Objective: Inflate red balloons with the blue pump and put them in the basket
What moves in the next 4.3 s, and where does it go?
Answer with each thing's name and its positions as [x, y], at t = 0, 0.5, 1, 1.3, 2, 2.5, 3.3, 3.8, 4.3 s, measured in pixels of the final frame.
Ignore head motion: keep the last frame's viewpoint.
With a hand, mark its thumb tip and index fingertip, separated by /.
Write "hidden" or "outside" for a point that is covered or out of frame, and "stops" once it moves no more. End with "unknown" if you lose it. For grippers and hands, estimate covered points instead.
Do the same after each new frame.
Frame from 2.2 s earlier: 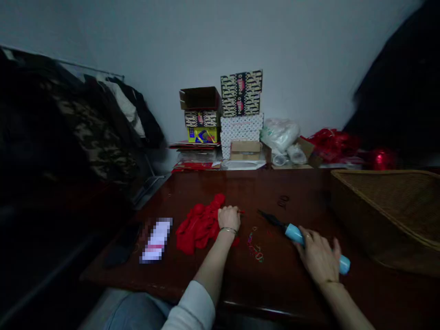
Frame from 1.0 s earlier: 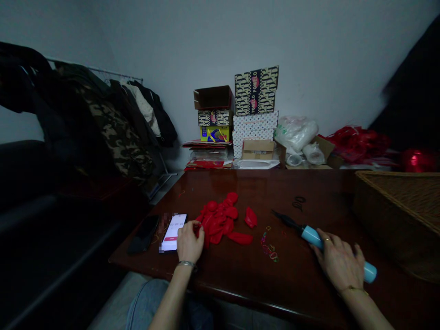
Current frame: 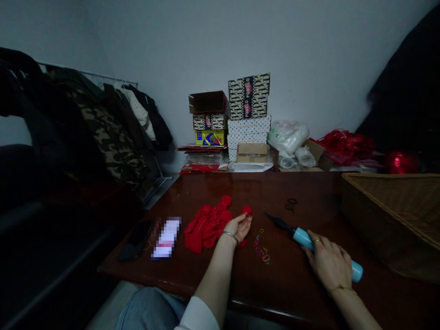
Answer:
blue hand pump with black nozzle: [309, 240] [302, 240] [301, 242] [298, 242] [293, 244] [291, 244] [285, 244] [282, 244] [275, 245]
left hand: [246, 216]/[246, 216] [248, 216]/[249, 215] [245, 212]/[245, 211] [242, 209]/[243, 208] [248, 209]/[247, 208] [253, 210]/[252, 209] [253, 211]/[257, 212] [247, 205]/[257, 206] [248, 204]/[254, 213]
right hand: [309, 244]/[309, 231] [303, 246]/[307, 233] [300, 247]/[303, 234] [298, 249]/[300, 234] [296, 253]/[295, 237] [294, 252]/[294, 236] [285, 251]/[288, 235] [283, 252]/[286, 236] [276, 258]/[281, 236]

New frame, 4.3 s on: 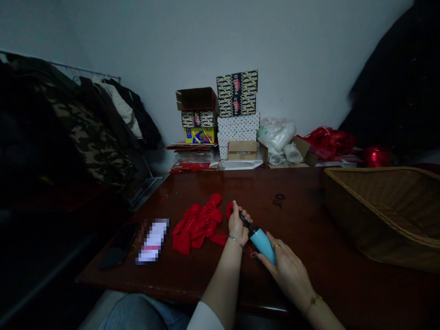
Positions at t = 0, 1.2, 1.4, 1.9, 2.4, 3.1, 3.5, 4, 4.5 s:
blue hand pump with black nozzle: [261, 242] [259, 256] [255, 246] [255, 240] [264, 252] [255, 246] [267, 258] [253, 239] [269, 262]
red balloon: [230, 210] [219, 196] [220, 197] [214, 196] [210, 197] [214, 193] [216, 193] [222, 196] [216, 193]
left hand: [234, 202]/[240, 211] [227, 198]/[227, 210] [229, 199]/[231, 211] [223, 197]/[225, 208] [220, 197]/[222, 207] [224, 195]/[225, 205] [226, 195]/[228, 205] [233, 201]/[235, 210] [225, 195]/[226, 204]
right hand: [261, 254]/[267, 233] [269, 279]/[266, 247] [265, 264]/[260, 239] [264, 256]/[263, 233] [275, 271]/[273, 245] [263, 265]/[264, 240] [279, 281]/[278, 255] [259, 255]/[261, 233] [283, 292]/[283, 262]

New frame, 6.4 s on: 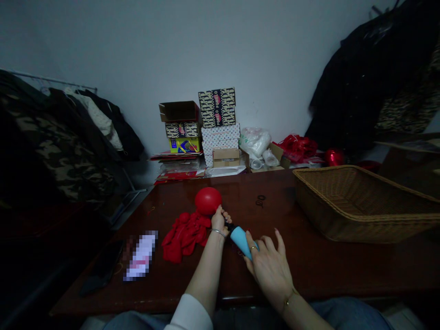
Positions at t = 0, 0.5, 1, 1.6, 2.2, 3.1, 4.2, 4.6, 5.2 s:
blue hand pump with black nozzle: [241, 239] [253, 252] [240, 238] [253, 252] [239, 238] [247, 246] [254, 249] [254, 245] [244, 236]
right hand: [248, 254]/[248, 233] [264, 276]/[262, 250] [246, 251]/[245, 231] [269, 274]/[264, 250] [245, 252]/[246, 232] [257, 264]/[255, 242] [268, 270]/[265, 246] [264, 263]/[263, 241] [250, 250]/[249, 229]

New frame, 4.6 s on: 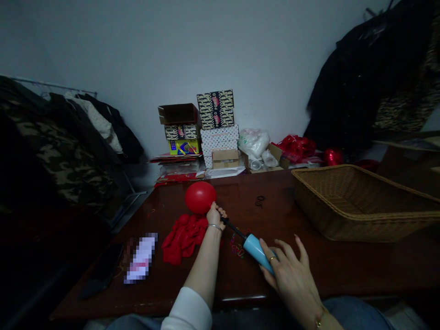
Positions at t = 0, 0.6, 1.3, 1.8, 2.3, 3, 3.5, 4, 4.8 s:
blue hand pump with black nozzle: [252, 246] [242, 236] [254, 249] [245, 239] [242, 237] [252, 245] [241, 233] [247, 239] [253, 246]
left hand: [214, 200]/[216, 208] [217, 203]/[219, 209] [212, 200]/[214, 207] [219, 204]/[220, 210] [220, 207]/[221, 212] [215, 201]/[218, 208] [219, 204]/[222, 209] [221, 203]/[225, 210] [216, 201]/[221, 210]
right hand: [263, 264]/[261, 241] [248, 250]/[247, 230] [270, 270]/[265, 246] [252, 252]/[250, 233] [251, 253]/[249, 231] [265, 264]/[262, 241] [248, 248]/[247, 227] [257, 256]/[255, 234] [266, 262]/[262, 242]

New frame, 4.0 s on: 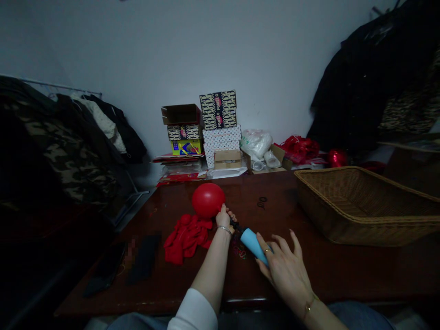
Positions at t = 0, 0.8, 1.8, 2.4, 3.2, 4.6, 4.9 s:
blue hand pump with black nozzle: [250, 240] [257, 247] [254, 244] [253, 243] [248, 240] [241, 238] [249, 246]
left hand: [224, 203]/[228, 210] [219, 202]/[223, 210] [220, 200]/[224, 209] [217, 203]/[220, 207] [216, 204]/[223, 211] [213, 207]/[220, 213] [211, 206]/[218, 212]
right hand: [260, 257]/[258, 235] [269, 264]/[265, 243] [266, 262]/[263, 240] [261, 259]/[260, 237] [256, 255]/[254, 234] [247, 251]/[247, 230] [259, 262]/[257, 240]

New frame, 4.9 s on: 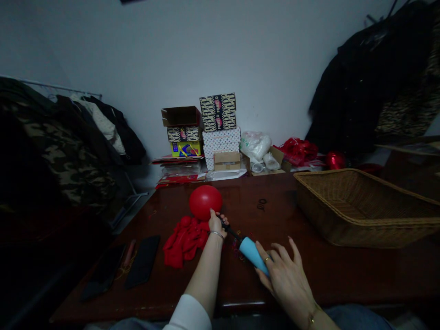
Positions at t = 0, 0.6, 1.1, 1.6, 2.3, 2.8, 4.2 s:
blue hand pump with black nozzle: [249, 248] [257, 251] [244, 239] [251, 246] [256, 250] [246, 238] [249, 242]
left hand: [211, 208]/[218, 214] [215, 207]/[222, 213] [218, 206]/[225, 214] [215, 206]/[222, 213] [213, 207]/[220, 213] [221, 207]/[227, 214] [218, 203]/[224, 212]
right hand: [260, 265]/[257, 243] [272, 271]/[267, 247] [250, 252]/[251, 231] [262, 265]/[260, 241] [269, 269]/[266, 245] [253, 252]/[253, 232] [258, 257]/[257, 235]

